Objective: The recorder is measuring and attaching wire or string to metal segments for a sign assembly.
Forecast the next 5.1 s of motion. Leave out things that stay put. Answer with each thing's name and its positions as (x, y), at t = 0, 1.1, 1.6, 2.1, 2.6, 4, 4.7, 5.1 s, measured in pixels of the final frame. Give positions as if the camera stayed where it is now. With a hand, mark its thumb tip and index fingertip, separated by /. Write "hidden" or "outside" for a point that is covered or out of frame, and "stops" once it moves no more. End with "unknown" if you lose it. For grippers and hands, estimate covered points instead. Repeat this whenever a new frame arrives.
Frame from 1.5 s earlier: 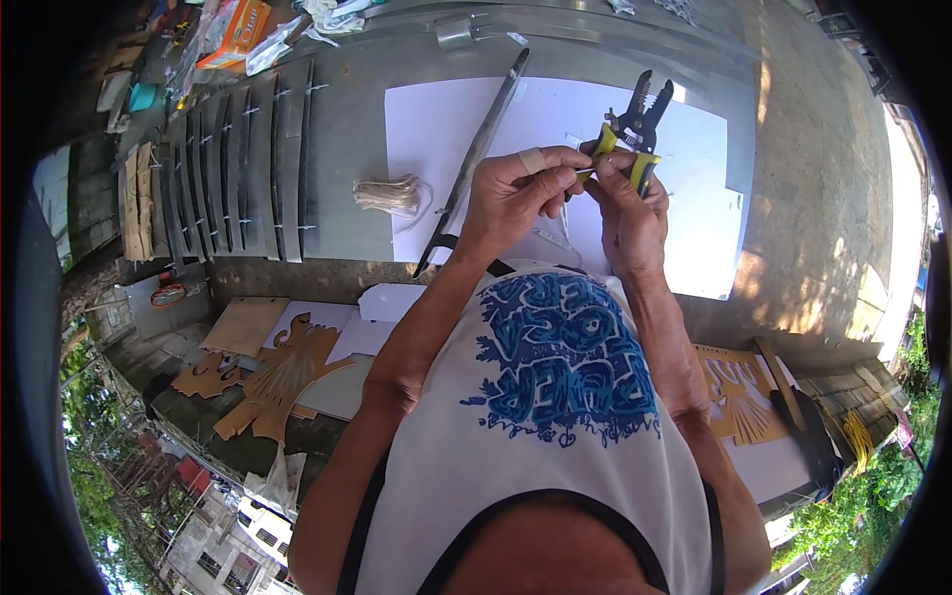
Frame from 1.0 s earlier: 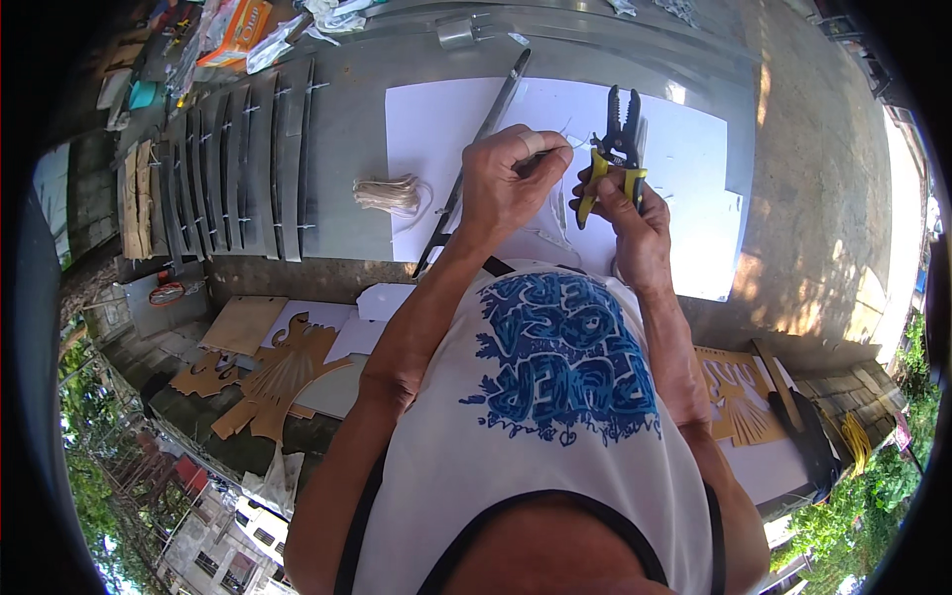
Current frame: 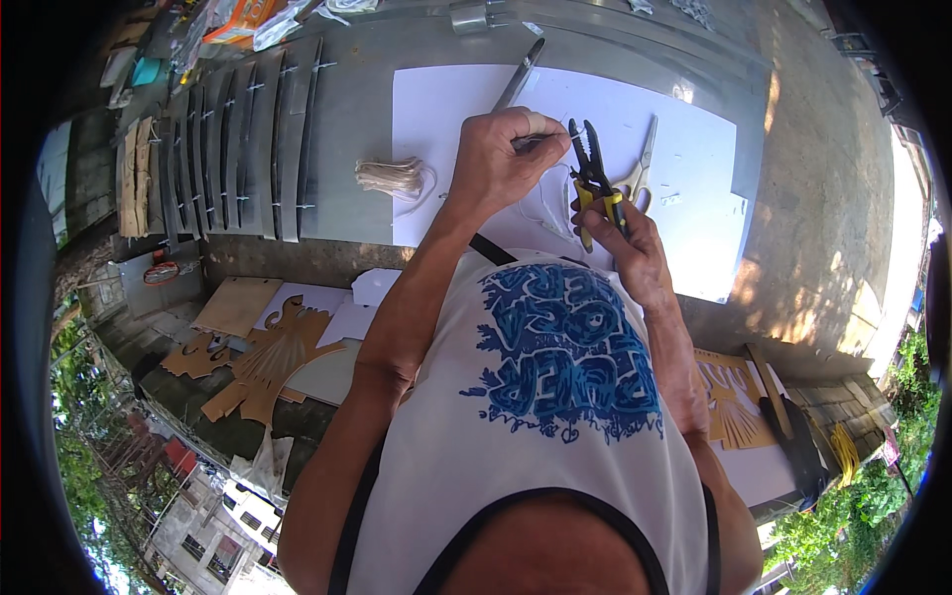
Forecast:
yellow-handled wire stripper: (593, 181) (593, 189) (598, 188) (685, 172) (665, 187) stops
coiled bundle of white wire: (390, 178) (390, 178) (390, 178) (390, 178) (390, 178) (403, 154) (346, 170) (365, 155)
string of white LED modules: (556, 210) (568, 203) (566, 198) (557, 200) (560, 220) (481, 240) stops
left hand: (566, 143)/(563, 135) (566, 150)/(561, 142) (576, 152)/(580, 144) (559, 161)/(567, 158) (567, 200)/(570, 195) (418, 174)/(405, 160) (350, 153)/(357, 146) (397, 148)/(402, 160)
right hand: (591, 211)/(584, 211) (589, 211)/(601, 218) (591, 213)/(590, 218) (671, 187)/(691, 188) (599, 208)/(579, 183) (449, 161)/(445, 132) (527, 159)/(515, 163) (576, 117)/(566, 116)

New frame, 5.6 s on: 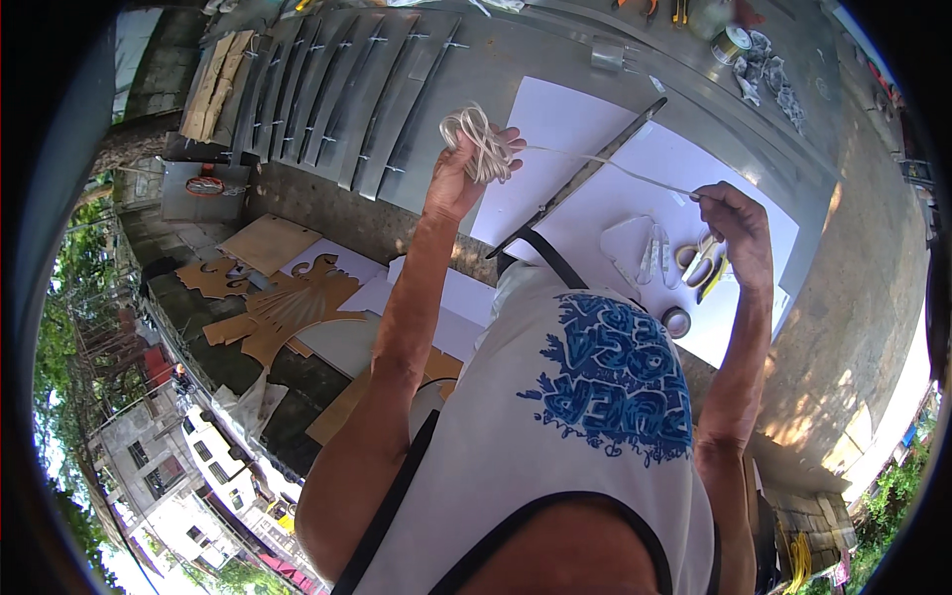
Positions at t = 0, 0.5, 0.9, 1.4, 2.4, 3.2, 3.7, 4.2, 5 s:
coiled bundle of white wire: (479, 144) (483, 154) (493, 152) (524, 141) (600, 181) (563, 184) (562, 190) (566, 192) (545, 171)
left hand: (474, 136)/(499, 129) (445, 132)/(504, 124) (475, 136)/(509, 131) (543, 151)/(551, 131) (581, 211)/(529, 98) (558, 163)/(565, 148) (564, 175)/(570, 146) (579, 184)/(577, 153) (559, 175)/(554, 164)
right hand: (705, 205)/(698, 202) (727, 209)/(718, 196) (693, 234)/(684, 210) (597, 180)/(594, 154) (622, 206)/(624, 170) (598, 225)/(601, 169) (611, 213)/(598, 191) (604, 216)/(603, 205) (700, 221)/(669, 205)

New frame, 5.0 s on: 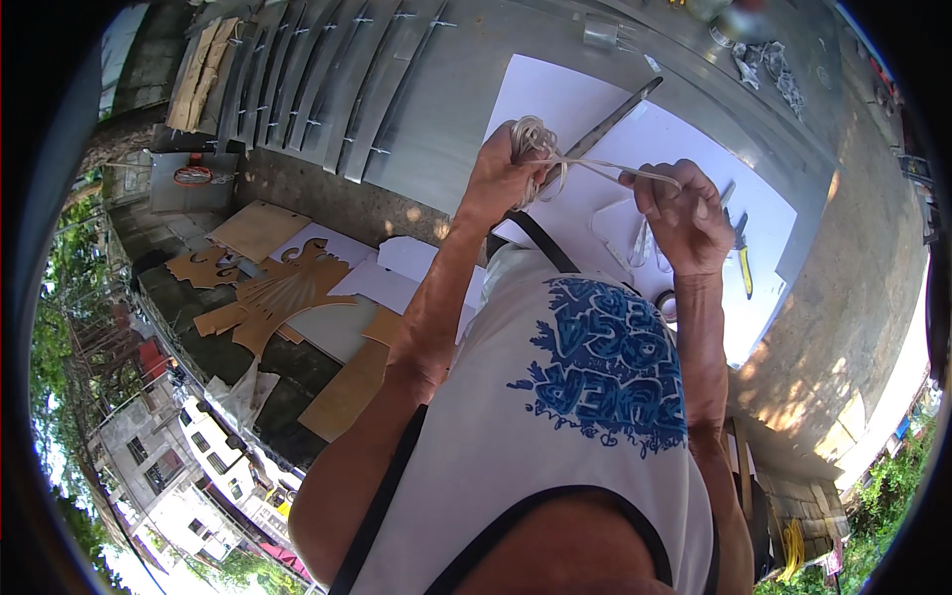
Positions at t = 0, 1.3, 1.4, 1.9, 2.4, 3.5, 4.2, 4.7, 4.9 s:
coiled bundle of white wire: (534, 150) (429, 101) (424, 102) (447, 113) stops
left hand: (549, 154)/(544, 143) (436, 106)/(421, 86) (424, 108)/(415, 85) (414, 125)/(405, 91) (630, 198)/(633, 180) (560, 134)/(554, 132) (572, 131)/(569, 127) (557, 112)/(557, 115) (551, 92)/(550, 95)
right hand: (698, 205)/(665, 187) (619, 282)/(602, 262) (656, 257)/(654, 257) (694, 183)/(683, 186) (677, 201)/(668, 199) (736, 200)/(731, 200) (734, 170)/(729, 167) (697, 277)/(731, 274) (716, 267)/(739, 269)

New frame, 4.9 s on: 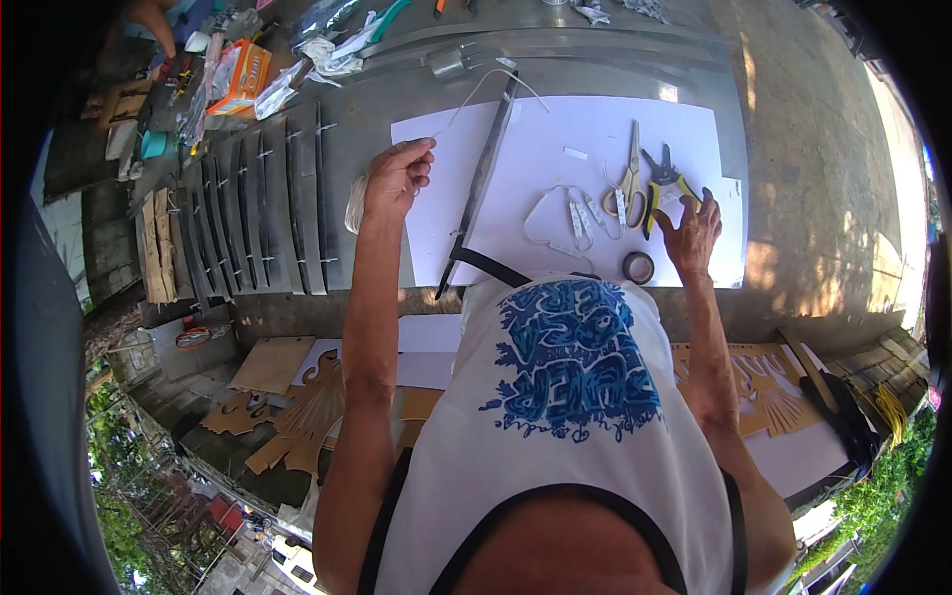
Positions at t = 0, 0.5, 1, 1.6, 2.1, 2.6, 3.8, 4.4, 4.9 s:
cream-handled scissors: (631, 171) (631, 169) (633, 166) (621, 140) (527, 188) (523, 189) (608, 115) stops
short length of white wire: hidden hidden hidden hidden hidden (505, 124) (459, 107) (472, 110) (520, 153)
left hand: (431, 143)/(433, 144) (421, 133)/(424, 135) (451, 142)/(446, 151) (481, 155)/(480, 159) (480, 147)/(480, 147) (498, 153)/(497, 152) (464, 150)/(481, 144) (471, 130)/(472, 127) (508, 161)/(506, 154)
right hand: (666, 208)/(688, 197) (620, 194)/(635, 200) (642, 194)/(643, 187) (624, 171)/(623, 167) (549, 229)/(552, 225) (546, 229)/(549, 231) (633, 132)/(634, 126) (565, 142)/(553, 132) (539, 144)/(526, 139)

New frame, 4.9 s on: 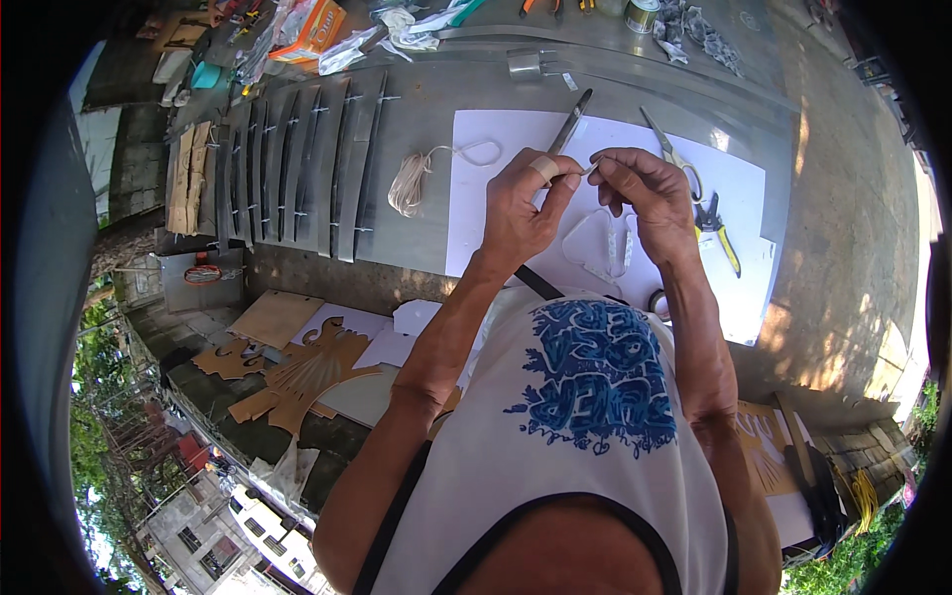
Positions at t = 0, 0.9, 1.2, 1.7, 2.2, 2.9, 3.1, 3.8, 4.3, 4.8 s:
short length of white wire: (588, 171) (594, 189) (592, 193) (589, 200) (597, 201) (590, 198) (590, 205) (589, 211) (613, 212) (614, 207)
left hand: (575, 176)/(574, 169) (593, 195)/(588, 182) (591, 199)/(587, 188) (590, 208)/(582, 195) (588, 214)/(587, 207) (586, 205)/(583, 192) (586, 210)/(584, 196) (588, 220)/(581, 208) (602, 221)/(607, 211) (606, 208)/(600, 200)
right hand: (609, 166)/(596, 159) (607, 193)/(603, 187) (609, 200)/(605, 195) (603, 206)/(598, 200) (609, 218)/(600, 211) (601, 206)/(594, 201) (603, 213)/(594, 208) (599, 212)/(596, 209) (616, 213)/(618, 223) (622, 201)/(619, 205)

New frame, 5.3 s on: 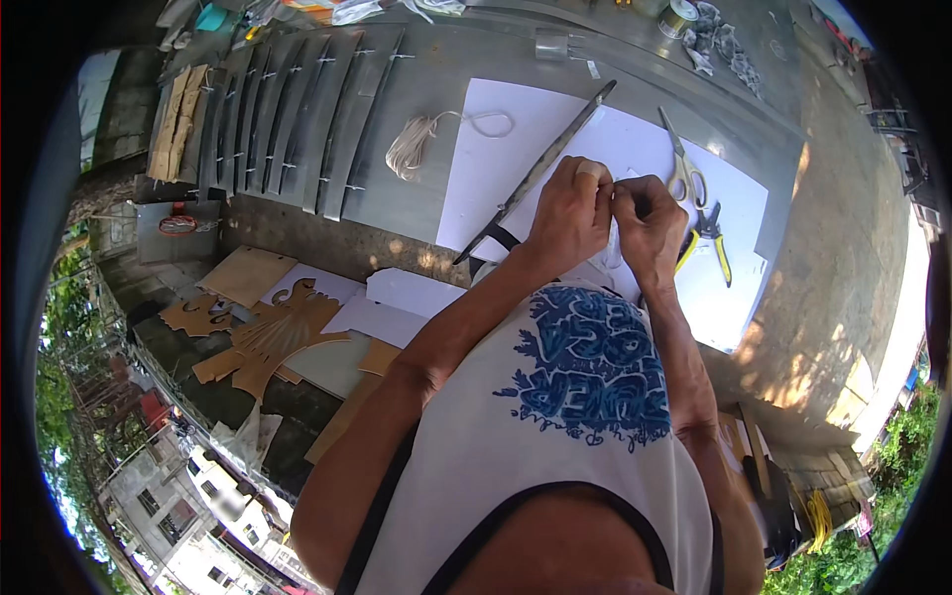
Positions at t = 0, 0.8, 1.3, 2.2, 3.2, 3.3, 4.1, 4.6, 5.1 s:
short length of white wire: (614, 180) (610, 197) (642, 198) (608, 161) (640, 195) (640, 188) (630, 202) (631, 202) (622, 211)
left hand: (607, 190)/(608, 180) (579, 159)/(574, 153) (602, 186)/(618, 173) (590, 150)/(596, 150) (627, 216)/(635, 188) (630, 214)/(637, 190) (624, 209)/(623, 197) stops
right hand: (623, 188)/(623, 190) (641, 235)/(637, 233) (666, 202)/(652, 201) (623, 228)/(622, 203) (633, 211)/(619, 205) (625, 217)/(611, 219) (643, 209)/(639, 199) stops

